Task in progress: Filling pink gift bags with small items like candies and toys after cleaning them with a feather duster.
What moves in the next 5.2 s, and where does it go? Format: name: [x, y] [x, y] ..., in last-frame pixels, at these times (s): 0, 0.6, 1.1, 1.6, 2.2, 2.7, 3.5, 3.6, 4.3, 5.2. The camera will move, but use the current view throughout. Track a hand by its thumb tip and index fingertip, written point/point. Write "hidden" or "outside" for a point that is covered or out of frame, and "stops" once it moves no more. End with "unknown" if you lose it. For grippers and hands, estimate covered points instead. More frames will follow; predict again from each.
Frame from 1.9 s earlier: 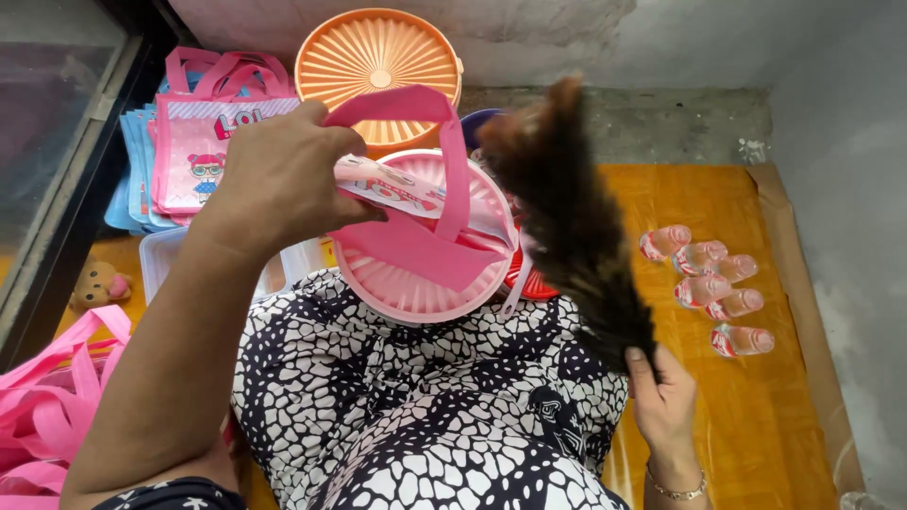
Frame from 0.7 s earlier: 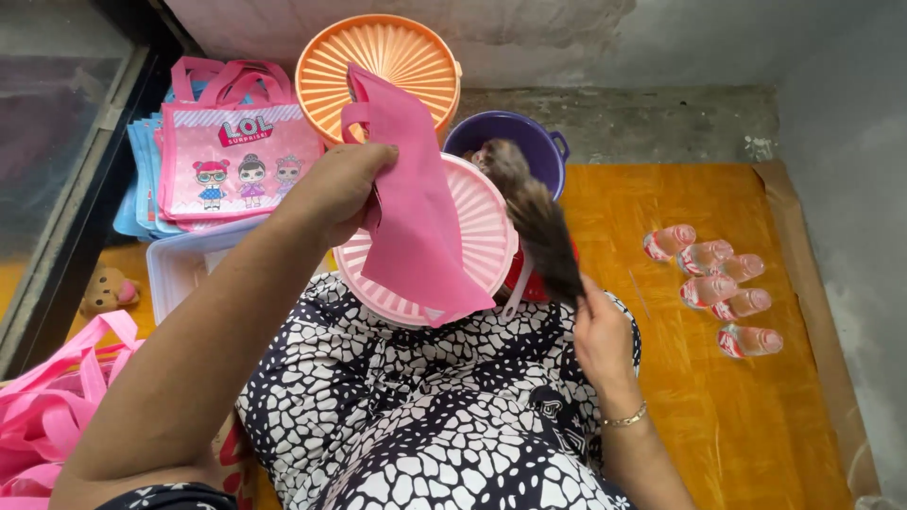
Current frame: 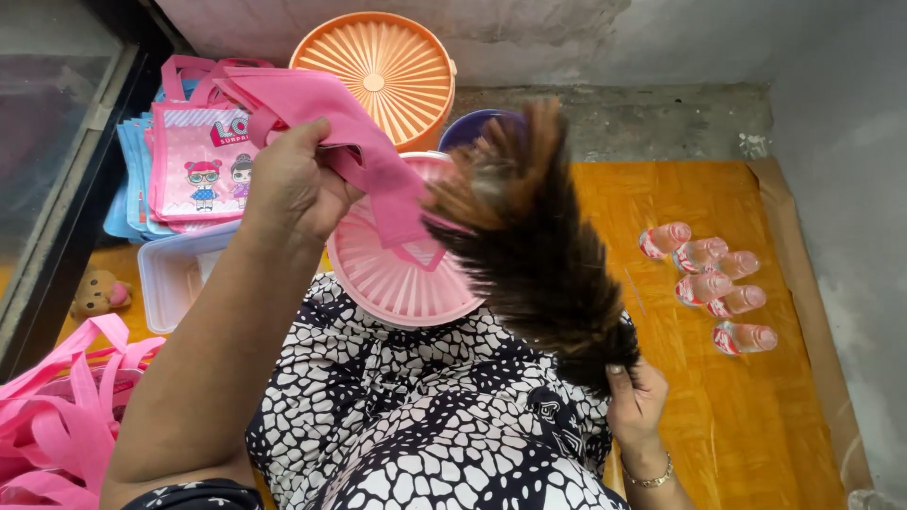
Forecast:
pink LOL Surprise gift bag: [347, 149] [346, 132] [380, 156] [430, 206] [394, 233] [372, 220] [387, 234] [390, 240] [380, 244] [371, 245]
brown feather duster: [531, 248] [542, 207] [565, 196] [567, 186] [526, 207] [466, 228] [543, 168] [422, 238] [515, 210] [491, 213]
left hand: [321, 126]/[329, 122] [297, 98]/[309, 88] [371, 149]/[386, 166] [383, 186]/[367, 206] [370, 194]/[395, 187] [398, 184]/[307, 134] [351, 193]/[373, 151] [349, 182]/[369, 157] [347, 202]/[357, 160] [338, 214]/[359, 178]
right hand: [613, 366]/[601, 358] [610, 349]/[599, 351] [620, 338]/[606, 347] [608, 302]/[601, 310] [587, 318]/[578, 313] [545, 330]/[534, 324] [577, 332]/[568, 325] [539, 339]/[530, 321] [556, 296]/[547, 286] [550, 303]/[539, 288]

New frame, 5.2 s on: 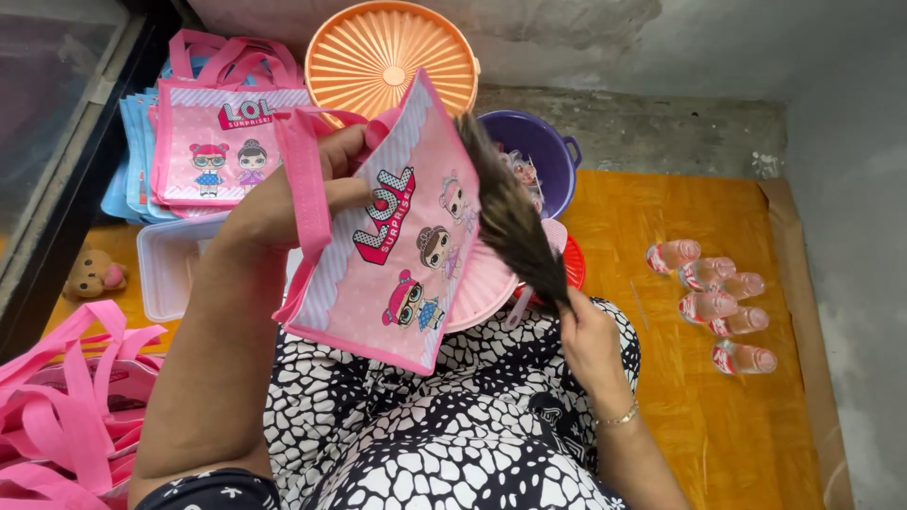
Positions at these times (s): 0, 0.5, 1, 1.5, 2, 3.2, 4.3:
pink LOL Surprise gift bag: [397, 234] [379, 202] [381, 215] [414, 237] [399, 234] [438, 220] [414, 215]
brown feather duster: [513, 213] [456, 290] [539, 241] [593, 155] [628, 182] [584, 206] [616, 220]
left hand: [368, 200]/[391, 165] [341, 175]/[371, 135] [348, 170]/[376, 138] [419, 205]/[420, 191] [425, 166]/[434, 138] [392, 133]/[342, 127] [410, 195]/[363, 131]
right hand: [565, 307]/[555, 291] [571, 344]/[562, 320] [604, 341]/[601, 331] [622, 307]/[630, 274] [668, 320]/[680, 288] [625, 311]/[629, 292] [649, 311]/[654, 296]

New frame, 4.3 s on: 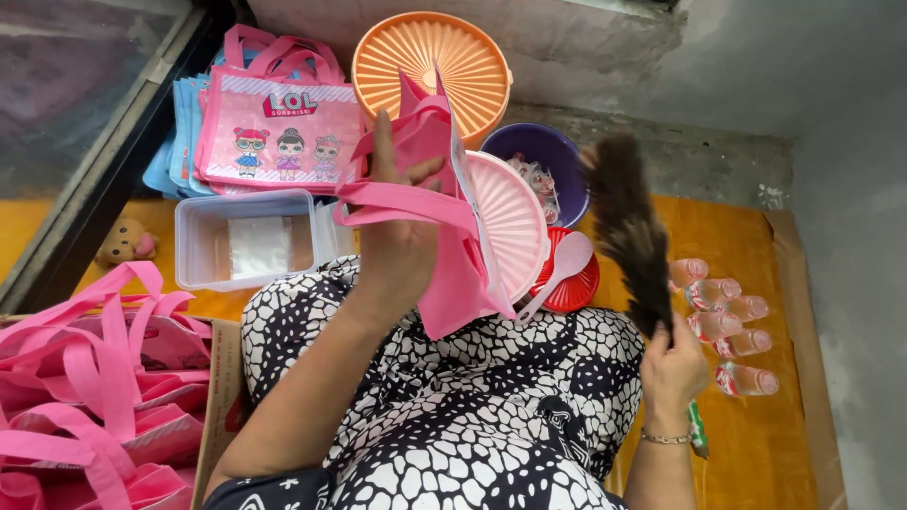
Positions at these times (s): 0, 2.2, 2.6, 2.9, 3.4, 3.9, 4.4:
pink LOL Surprise gift bag: [442, 213] outside outside outside outside outside outside
brown feather duster: [631, 234] [453, 348] stops
right hand: [659, 326]/[665, 311] outside outside outside [88, 496]/[103, 496] outside [116, 376]/[100, 347]

